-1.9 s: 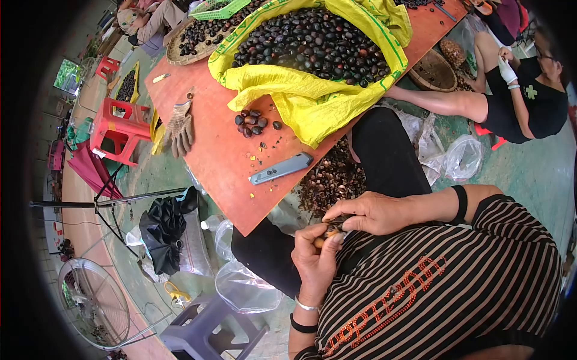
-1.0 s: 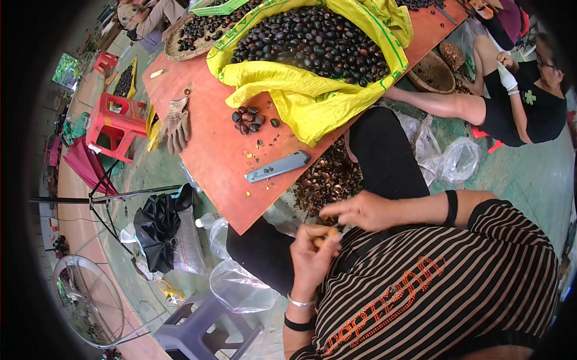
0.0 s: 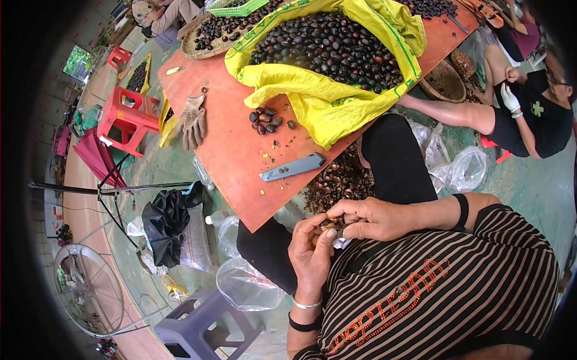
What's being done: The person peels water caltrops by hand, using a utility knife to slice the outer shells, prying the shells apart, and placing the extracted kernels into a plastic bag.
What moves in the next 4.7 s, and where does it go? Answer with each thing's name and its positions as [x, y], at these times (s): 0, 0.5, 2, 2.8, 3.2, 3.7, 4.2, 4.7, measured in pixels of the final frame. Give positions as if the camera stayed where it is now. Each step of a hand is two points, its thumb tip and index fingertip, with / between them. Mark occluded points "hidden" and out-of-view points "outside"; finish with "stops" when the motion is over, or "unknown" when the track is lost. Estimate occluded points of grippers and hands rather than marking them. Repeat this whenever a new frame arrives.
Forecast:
partly peeled water caltrop with yellow kernel: [333, 225] [340, 231] [337, 215] [335, 216] [335, 209] [332, 214] stops
left hand: [332, 232]/[321, 217] [340, 228]/[327, 218] [339, 219]/[330, 208] [337, 217]/[329, 210] [331, 213]/[325, 206] [333, 219]/[327, 209] [334, 217]/[322, 205] [332, 216]/[322, 204]
right hand: [346, 236]/[328, 220] [342, 215]/[332, 213] [355, 222]/[336, 209] [352, 222]/[332, 207] [351, 211]/[334, 202] [353, 224]/[334, 202] [349, 218]/[329, 201] [347, 217]/[329, 207]

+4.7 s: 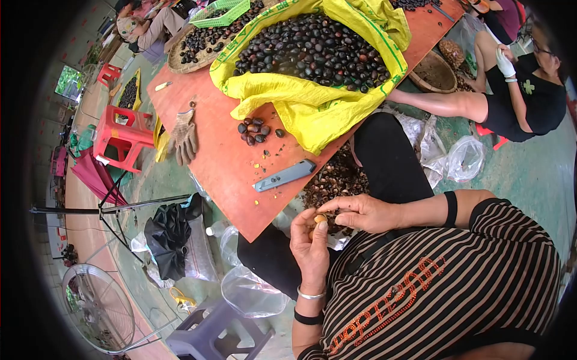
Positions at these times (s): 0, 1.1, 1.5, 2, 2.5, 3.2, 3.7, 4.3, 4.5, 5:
partly peeled water caltrop with yellow kernel: [321, 219] [319, 219] [317, 215] [316, 216] [316, 216] [318, 215] [304, 218] [316, 218] [316, 220] [308, 225]
left hand: [324, 223]/[314, 211] [319, 226]/[307, 220] [318, 224]/[304, 214] [318, 222]/[292, 210] [318, 222]/[292, 210] [317, 222]/[301, 209] [307, 221]/[298, 217] [315, 223]/[308, 223] [318, 226]/[310, 225] [311, 228]/[302, 214]
right hand: [339, 223]/[321, 214] [331, 226]/[311, 213] [332, 222]/[313, 209] [328, 223]/[313, 210] [329, 223]/[311, 208] [328, 218]/[313, 212] [333, 211]/[323, 210] [331, 222]/[316, 214] [329, 218]/[318, 213] [337, 218]/[318, 204]

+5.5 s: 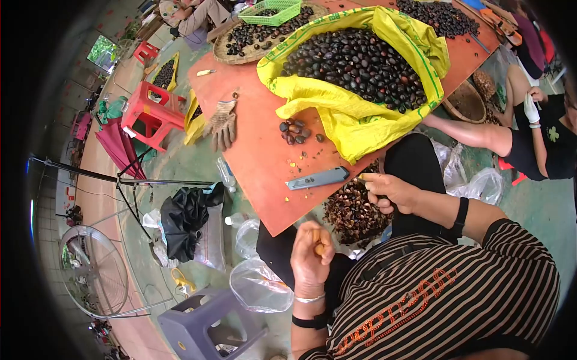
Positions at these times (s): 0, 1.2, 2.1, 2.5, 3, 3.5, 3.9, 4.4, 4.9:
dark whole water caltrop: [320, 138] [341, 199] [348, 218] [343, 223] [341, 223] [339, 222] [343, 224] [336, 225] [332, 224]
left hand: [309, 230]/[320, 226] [342, 201]/[340, 187] [347, 222]/[342, 211] [348, 228]/[338, 213] [346, 229]/[339, 212] [342, 226]/[336, 212] [345, 228]/[338, 218] [328, 227]/[330, 218] [328, 227]/[328, 221]
right hand: [365, 194]/[358, 188] [363, 211]/[346, 185] [362, 219]/[345, 209] [365, 234]/[346, 210] [365, 238]/[349, 216] [362, 231]/[347, 211] [359, 220]/[344, 211] [353, 239]/[337, 214] [351, 228]/[333, 214]

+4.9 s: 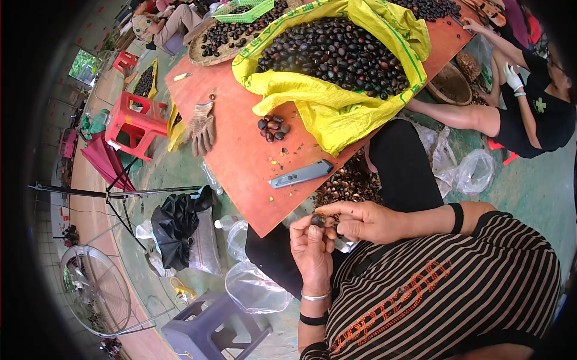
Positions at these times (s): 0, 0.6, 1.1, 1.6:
blue-grey utility knife: [301, 175] [301, 175] [295, 177] [302, 188]
dark whole water caltrop: [318, 221] [316, 229] [285, 212] [273, 201]
left hand: [313, 226]/[313, 219] [323, 233]/[309, 220] [288, 212]/[283, 202] [277, 202]/[269, 192]
right hand: [337, 225]/[317, 212] [340, 220]/[320, 213] [306, 180]/[297, 163] [307, 194]/[301, 184]

